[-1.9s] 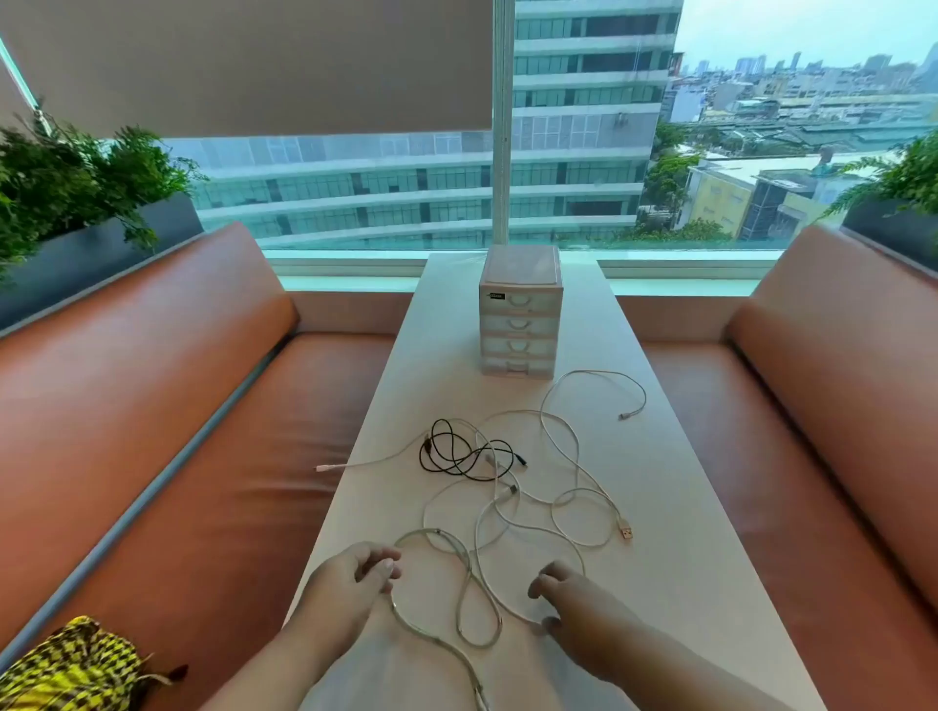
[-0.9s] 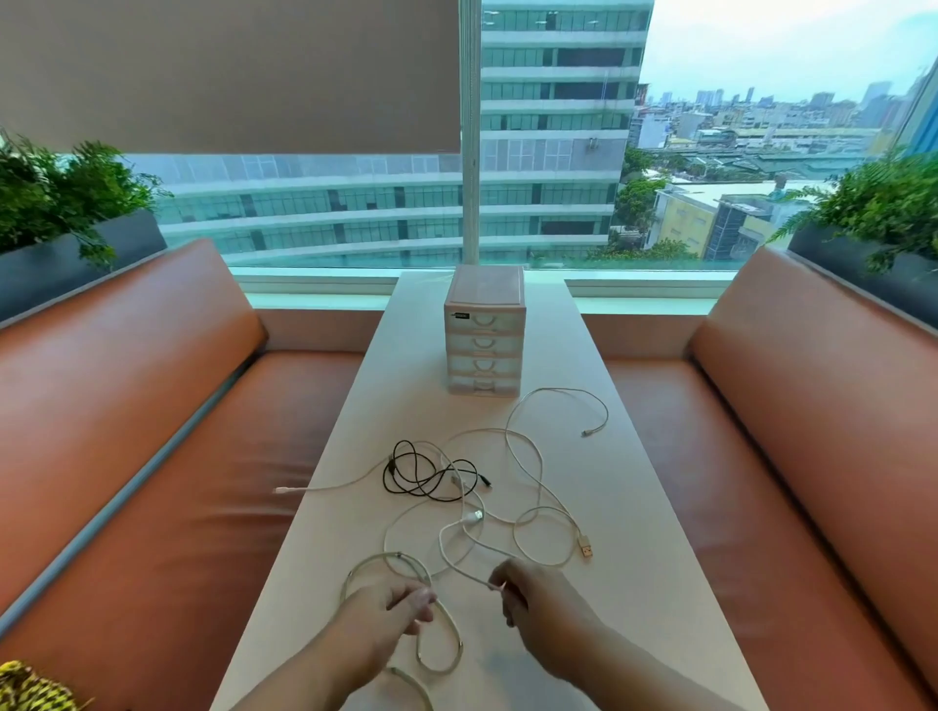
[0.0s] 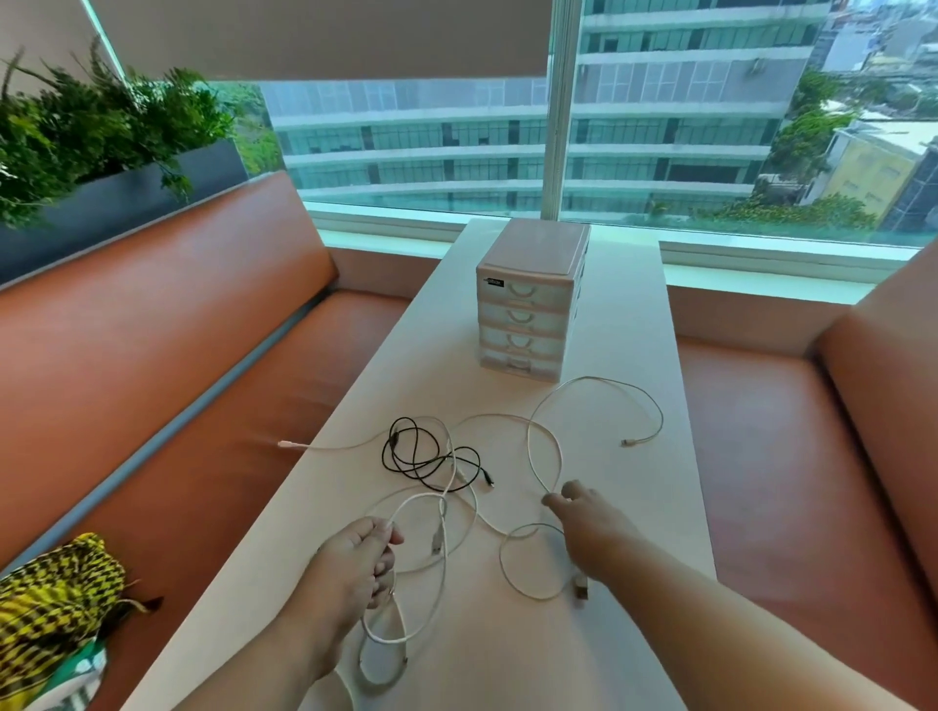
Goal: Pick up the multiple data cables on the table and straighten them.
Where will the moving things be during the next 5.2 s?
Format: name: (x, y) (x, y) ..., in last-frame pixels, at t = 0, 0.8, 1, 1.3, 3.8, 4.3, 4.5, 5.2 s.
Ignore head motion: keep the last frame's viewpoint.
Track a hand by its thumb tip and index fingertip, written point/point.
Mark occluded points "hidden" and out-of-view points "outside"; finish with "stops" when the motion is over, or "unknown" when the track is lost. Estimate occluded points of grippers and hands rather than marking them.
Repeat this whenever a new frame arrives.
pinkish-white data cable: (432, 513) (443, 511) (436, 502) (432, 483) (309, 558) (327, 565) (313, 591) (260, 691)
white USB data cable: (545, 484) (574, 486) (584, 493) (552, 472) (304, 575) (326, 582) (316, 611) outside
left hand: (386, 521)/(401, 543) (393, 514)/(409, 530) (390, 492)/(403, 510) (386, 443)/(382, 478) (229, 441)/(219, 494) unknown
right hand: (582, 525)/(547, 496) (602, 489)/(574, 480) (626, 493)/(604, 485) (579, 428)/(574, 429) (384, 576)/(391, 583) (513, 528)/(533, 546) (535, 577)/(577, 625) (425, 662)/(405, 639)

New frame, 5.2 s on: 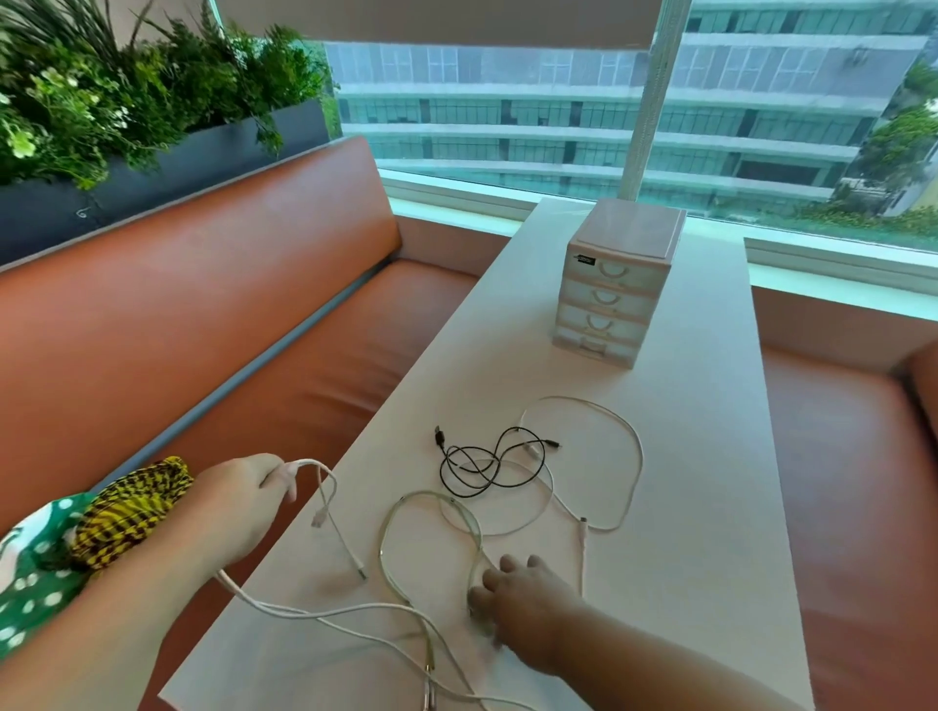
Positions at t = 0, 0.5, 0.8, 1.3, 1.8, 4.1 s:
beige data cable: (432, 506) (419, 512) (440, 544) (452, 541) (446, 536) (464, 606)
pinkish-white data cable: (359, 608) (409, 590) (418, 579) (415, 594) (421, 566) (389, 589)
white USB data cable: (381, 641) (379, 639) (387, 641) (445, 635) (450, 635) (436, 617)
white data cable: (608, 520) (608, 520) (608, 520) (608, 520) (608, 520) (579, 513)
left hand: (289, 458)/(284, 501) (383, 466)/(331, 491) (406, 431)/(454, 463) (422, 440)/(448, 492) (390, 396)/(409, 401) (310, 414)/(289, 462)
right hand: (499, 611)/(480, 588) (492, 453)/(483, 463) (467, 459)/(446, 458) (495, 467)/(468, 463) (484, 563)/(473, 579) (542, 555)/(549, 556)

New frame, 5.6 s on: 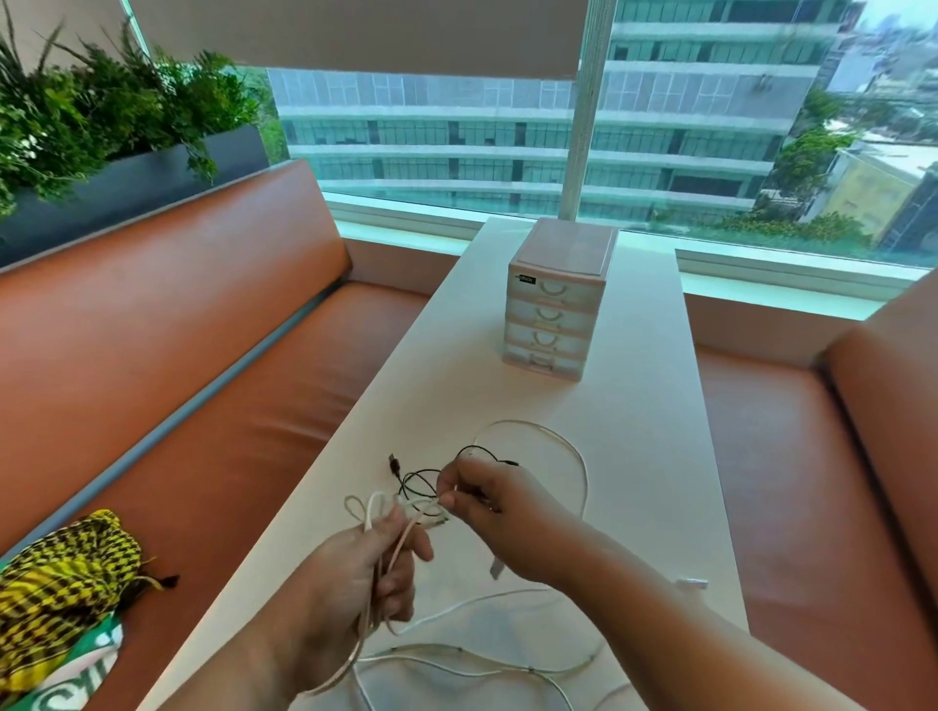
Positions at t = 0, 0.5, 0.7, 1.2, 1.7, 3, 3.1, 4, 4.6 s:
black data cable: (422, 479) (422, 479) (422, 479) (483, 497) (541, 510) (493, 572) (482, 603) (437, 493) (439, 547)
beige data cable: (469, 654) (436, 633) (426, 623) (448, 638) (499, 669) (529, 684) (528, 687) (444, 497) (446, 546)
white USB data cable: (432, 666) (374, 668) (359, 655) (365, 667) (409, 680) (428, 692) (433, 689) hidden hidden
white data cable: (491, 594) (447, 589) (433, 576) (454, 588) (514, 620) (597, 666) (592, 667) (628, 552) (645, 528)
left hand: (406, 504)/(427, 554) (327, 498)/(290, 560) (304, 489)/(276, 545) (295, 471)/(282, 518) (428, 456)/(450, 481) (304, 439)/(286, 483) (300, 418)/(286, 469) (401, 356)/(405, 385) (346, 384)/(358, 419)
right hand: (441, 491)/(439, 502) (462, 503)/(458, 501) (427, 539)/(403, 513) (501, 436)/(496, 431) (554, 426)/(528, 429) (666, 511)/(723, 561) (648, 550)/(692, 596) (423, 490)/(453, 545) (475, 567)/(526, 593)

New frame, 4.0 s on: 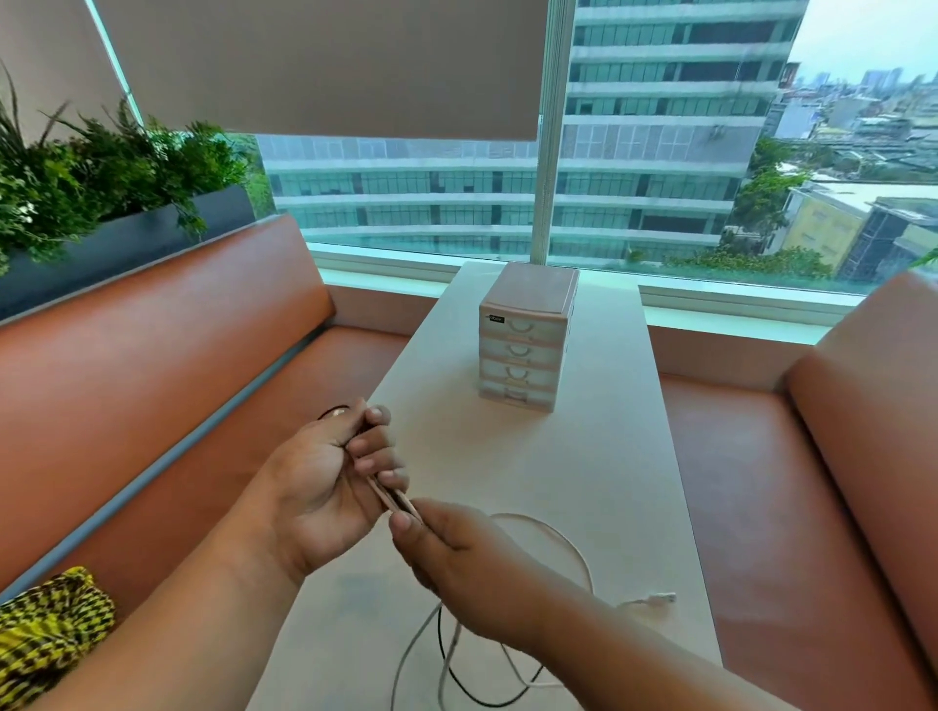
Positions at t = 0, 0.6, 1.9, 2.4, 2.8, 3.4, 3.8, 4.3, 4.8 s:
black data cable: (399, 506) (407, 559) (413, 623) (379, 626) (380, 588) (372, 664) (395, 672) (397, 679) (392, 673)
beige data cable: (410, 516) (416, 565) (441, 576) (443, 632) (400, 590) (430, 561) (447, 541) (464, 545) (461, 569)
white USB data cable: hidden hidden hidden hidden hidden (394, 656) (374, 655) (391, 658) (387, 652)
white data cable: (572, 554) (591, 536) (585, 538) (577, 521) (593, 551) (590, 550) (586, 586) (585, 591) (588, 607)
left hand: (372, 392)/(374, 417) (324, 420)/(334, 450) (465, 579)/(450, 586) (431, 480)/(427, 516) (365, 431)/(383, 446) (290, 419)/(298, 442) (259, 424)/(269, 456) (255, 437)/(268, 454) (234, 437)/(241, 456)
right hand: (392, 511)/(419, 559) (444, 585)/(493, 608) (402, 464)/(401, 499) (419, 461)/(383, 477) (401, 581)/(397, 624) (466, 575)/(503, 600) (583, 509)/(624, 550) (607, 560)/(644, 595) (632, 565)/(660, 607)

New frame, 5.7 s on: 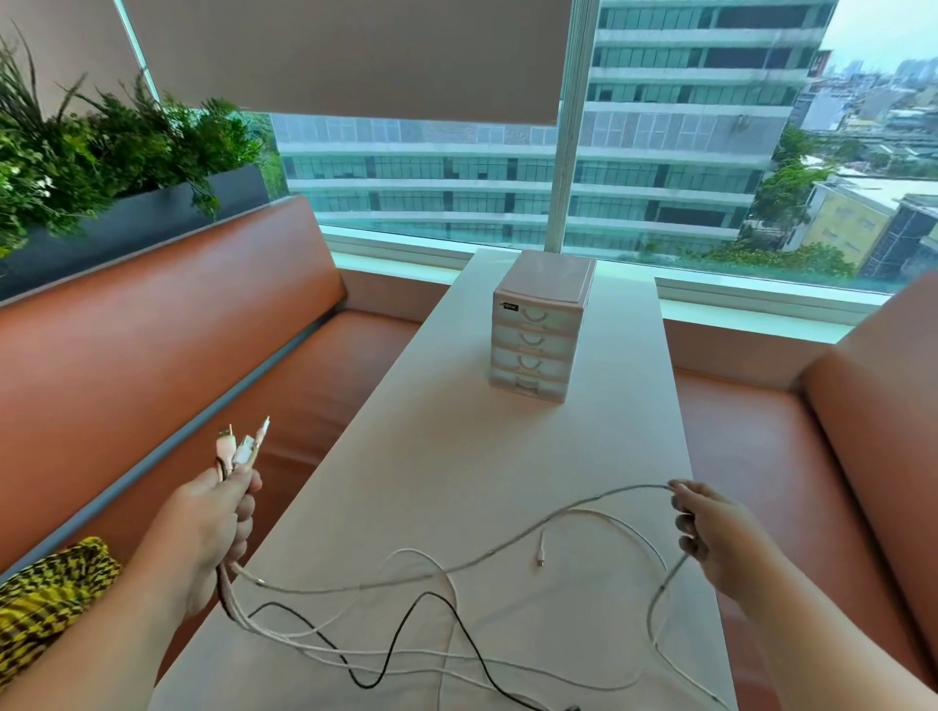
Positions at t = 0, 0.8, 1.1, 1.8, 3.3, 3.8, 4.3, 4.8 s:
black data cable: (384, 667) (470, 649) (445, 656) (448, 645) (385, 603) (389, 596) (383, 598) (391, 599)
beige data cable: (506, 545) (478, 511) (484, 509) (478, 473) (491, 462) (493, 460) (411, 537) (411, 514)
white USB data cable: (410, 670) (441, 686) (433, 685) (415, 661) (368, 625) (381, 618) (375, 620) (407, 548)
white data cable: (586, 683) (566, 649) (571, 667) (537, 641) (693, 581) (689, 582) stops
left hand: (242, 461)/(256, 486) (410, 490)/(411, 518) (371, 492)/(374, 518) (359, 476)/(381, 473) (371, 451)/(393, 473) (374, 457)/(384, 454) (382, 459)/(395, 449) (383, 458)/(401, 460)
right hand: (668, 490)/(662, 490) (502, 489)/(521, 519) (555, 489)/(589, 514) (585, 469)/(572, 445) (398, 549)/(404, 578) (393, 530)/(380, 527) (381, 550)/(382, 557) (410, 535)/(402, 543)

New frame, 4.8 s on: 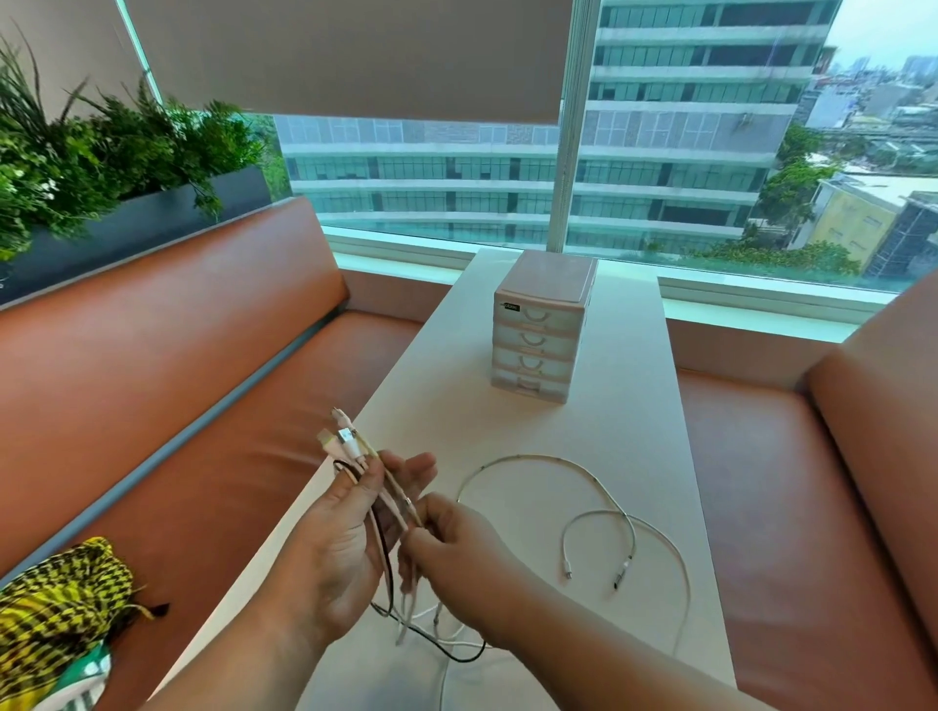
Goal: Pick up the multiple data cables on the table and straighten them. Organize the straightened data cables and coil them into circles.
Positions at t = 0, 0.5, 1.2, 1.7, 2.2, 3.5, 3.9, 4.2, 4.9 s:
black data cable: (390, 601) (427, 561) (468, 666) (450, 662) (433, 657) (389, 508) (395, 566) (409, 569) (454, 555)
beige data cable: (410, 516) (449, 516) (465, 536) (490, 564) (517, 592) (539, 547) (540, 549) (539, 551) (535, 533)
white USB data cable: (406, 550) (442, 522) (472, 537) (497, 554) (523, 570) (466, 467) (464, 467) (449, 467) (392, 510)
white data cable: (686, 586) (471, 550) (481, 582) (520, 597) (561, 613) (618, 573) (624, 576) (625, 578) (616, 552)
left hand: (382, 460)/(399, 462) (248, 433)/(263, 455) (237, 560)/(242, 593) unknown
right hand: (409, 537)/(401, 545) (503, 517)/(536, 529) (643, 413)/(652, 435) unknown

